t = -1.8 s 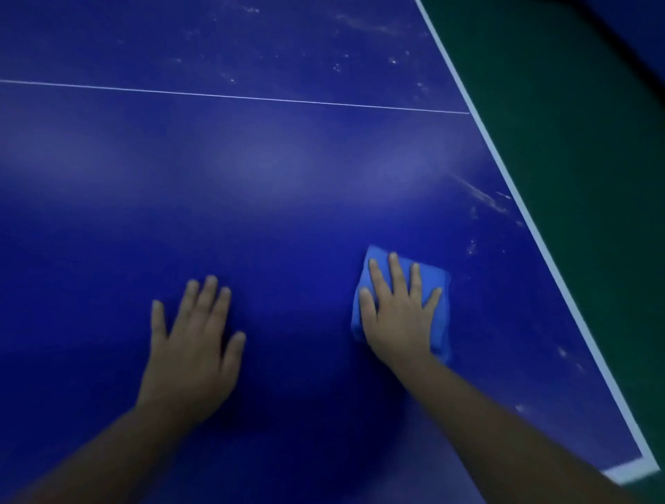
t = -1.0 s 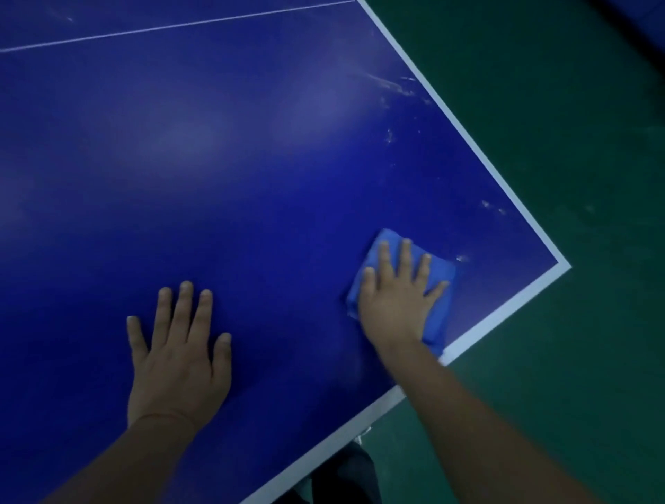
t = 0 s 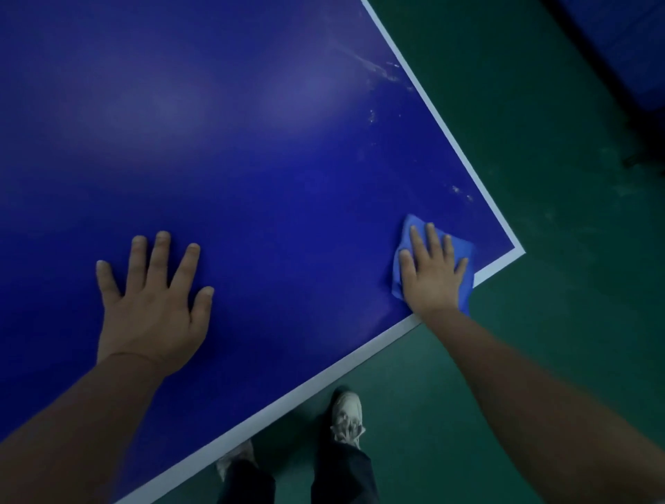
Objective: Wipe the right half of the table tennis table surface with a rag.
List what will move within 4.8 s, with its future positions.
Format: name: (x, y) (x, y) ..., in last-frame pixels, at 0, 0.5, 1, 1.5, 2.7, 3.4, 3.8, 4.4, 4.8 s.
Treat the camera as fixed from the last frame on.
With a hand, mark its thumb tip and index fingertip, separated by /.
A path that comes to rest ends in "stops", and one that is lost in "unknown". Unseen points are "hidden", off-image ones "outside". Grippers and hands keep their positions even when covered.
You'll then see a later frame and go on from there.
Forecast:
blue folded rag: (433, 265) (447, 250) (475, 249) (371, 248) (437, 224) (403, 153) (426, 128) (426, 218) (481, 223)
left hand: (206, 284)/(188, 243) (294, 276)/(251, 249) (338, 273)/(302, 249) (336, 272)/(300, 250) (335, 272)/(300, 251) (333, 275)/(302, 253) (333, 275)/(300, 253) (336, 272)/(302, 247) (338, 269)/(302, 244)
right hand: (407, 250)/(416, 226) (420, 244)/(414, 217) (450, 251)/(440, 226) (347, 262)/(331, 233) (408, 232)/(399, 209) (379, 152)/(375, 128) (402, 124)/(399, 105) (398, 217)/(397, 190) (456, 224)/(449, 200)

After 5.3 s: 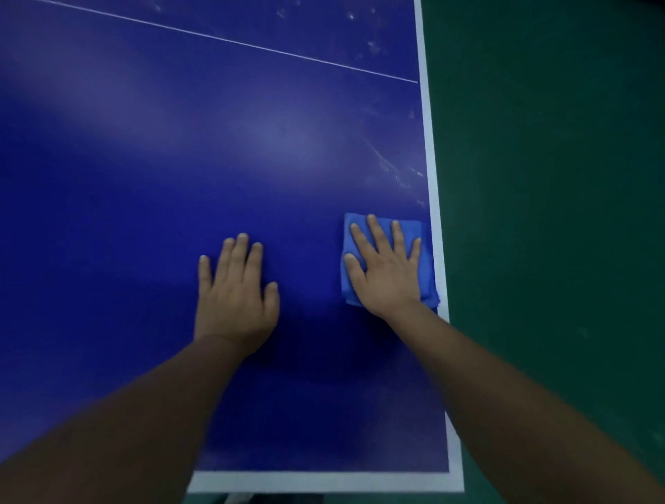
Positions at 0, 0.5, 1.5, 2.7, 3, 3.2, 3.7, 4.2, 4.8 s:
blue folded rag: (387, 261) (302, 204) (381, 231) (375, 194) (412, 127) (395, 185) (401, 155) (395, 132) (282, 114)
left hand: (270, 282)/(252, 245) (281, 266)/(259, 241) (288, 263)/(255, 241) (327, 235)/(288, 227) (328, 234)/(287, 226) (327, 235)/(287, 227) (326, 235)/(286, 227) (338, 201)/(301, 199) (341, 159)/(306, 159)
right hand: (352, 254)/(359, 225) (268, 205)/(264, 183) (355, 244)/(340, 218) (352, 208)/(333, 186) (390, 134)/(379, 112) (375, 200)/(353, 178) (379, 170)/(361, 149) (374, 146)/(355, 130) (262, 127)/(242, 112)

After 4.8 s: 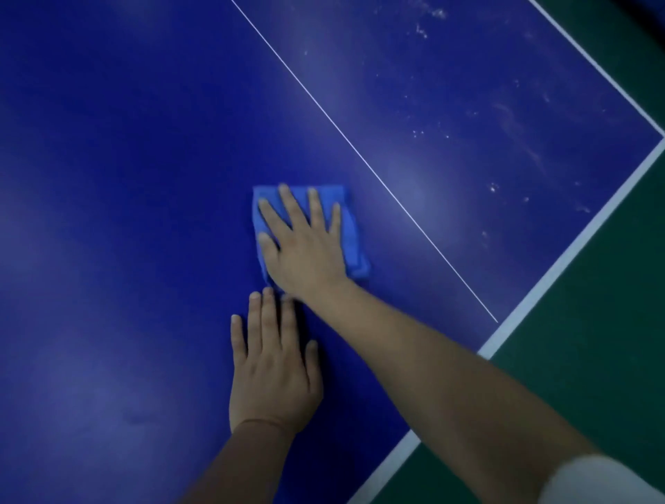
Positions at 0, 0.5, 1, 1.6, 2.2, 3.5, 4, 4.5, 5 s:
blue folded rag: (306, 234) (477, 281) (461, 290) (530, 223) (510, 193) (473, 114) (497, 133) (452, 119) (409, 158)
left hand: (307, 341)/(280, 301) (313, 344)/(289, 303) (316, 343)/(295, 299) (412, 313)/(367, 287) (414, 307)/(375, 282) (410, 312)/(376, 285) (409, 311)/(374, 285) (372, 239)/(338, 217) (337, 194)/(302, 185)
right hand: (266, 234)/(269, 200) (448, 267)/(462, 239) (427, 293)/(419, 261) (503, 224)/(491, 198) (484, 202)/(471, 175) (453, 109)/(453, 87) (477, 131)/(476, 108) (433, 119)/(425, 97) (387, 177)/(365, 154)

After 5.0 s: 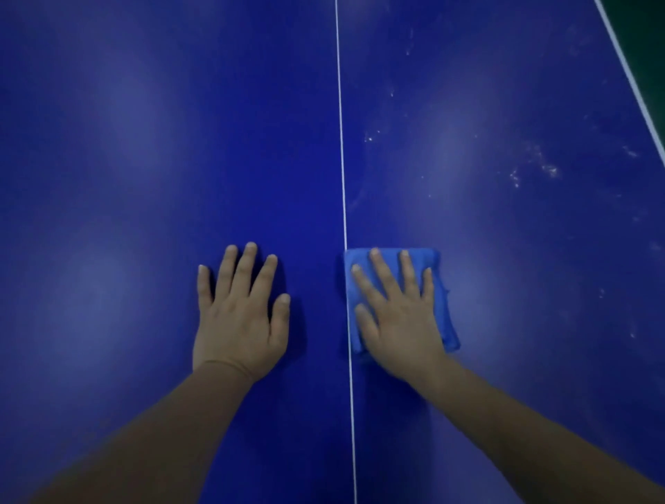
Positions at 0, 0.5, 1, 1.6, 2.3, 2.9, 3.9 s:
blue folded rag: (398, 300) (476, 196) (464, 204) (506, 221) (440, 214) (510, 166) (520, 161)
left hand: (280, 293)/(266, 258) (278, 288)/(258, 253) (280, 294)/(267, 257) (284, 293)/(268, 255) (338, 283)/(302, 252) stops
right hand: (360, 304)/(358, 267) (454, 186)/(465, 163) (440, 195)/(448, 170) (484, 208)/(499, 186) (411, 206)/(420, 177) (489, 146)/(504, 129) (493, 158)/(493, 134)

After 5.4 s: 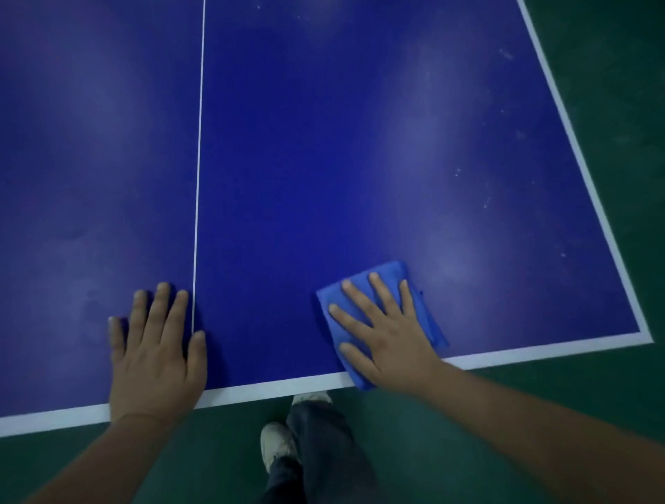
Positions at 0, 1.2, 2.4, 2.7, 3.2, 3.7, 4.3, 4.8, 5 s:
blue folded rag: (378, 322) (410, 326) (546, 310) (561, 310) (517, 315) (595, 242) (578, 216) (593, 278) (509, 296)
left hand: (196, 332)/(176, 297) (207, 342)/(208, 301) (411, 323)/(389, 286) (409, 323)/(389, 287) (407, 322)/(387, 283) (407, 322)/(383, 286) stops
right hand: (344, 340)/(333, 303) (374, 326)/(376, 287) (514, 306)/(512, 272) (532, 298)/(540, 270) (483, 313)/(482, 281) (577, 223)/(589, 206) (551, 207)/(559, 185) (566, 257)/(581, 238) (477, 290)/(475, 259)

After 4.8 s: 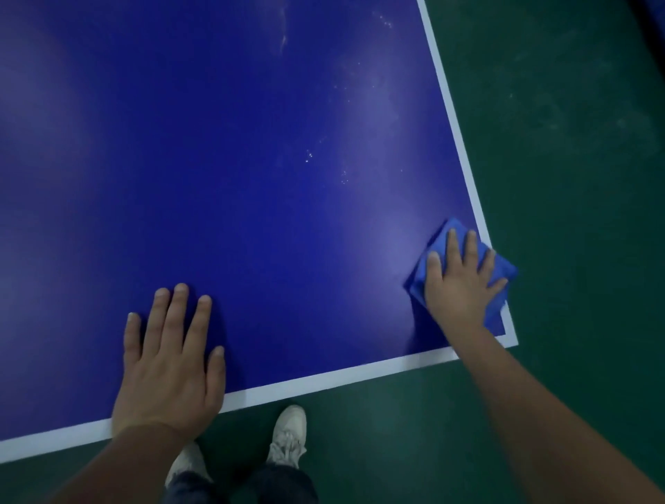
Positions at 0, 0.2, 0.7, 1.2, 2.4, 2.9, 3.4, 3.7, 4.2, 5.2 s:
blue folded rag: (461, 276) (357, 303) (350, 257) (416, 163) (389, 242) (441, 280) (424, 195) (440, 162) (217, 134) (406, 113)
left hand: (216, 346)/(196, 301) (217, 344)/(197, 299) (215, 345)/(195, 301) (216, 347)/(198, 302) (217, 344)/(197, 299) (219, 345)/(195, 297) (272, 241)/(242, 208) (278, 214)/(235, 192) (268, 219)/(224, 195) (280, 219)/(254, 195)
right hand: (433, 255)/(453, 231) (319, 298)/(324, 260) (314, 250)/(323, 214) (390, 152)/(402, 129) (359, 232)/(369, 200) (412, 261)/(428, 232) (395, 177)/(409, 154) (416, 153)/(421, 133) (180, 140)/(162, 111) (379, 101)/(387, 77)

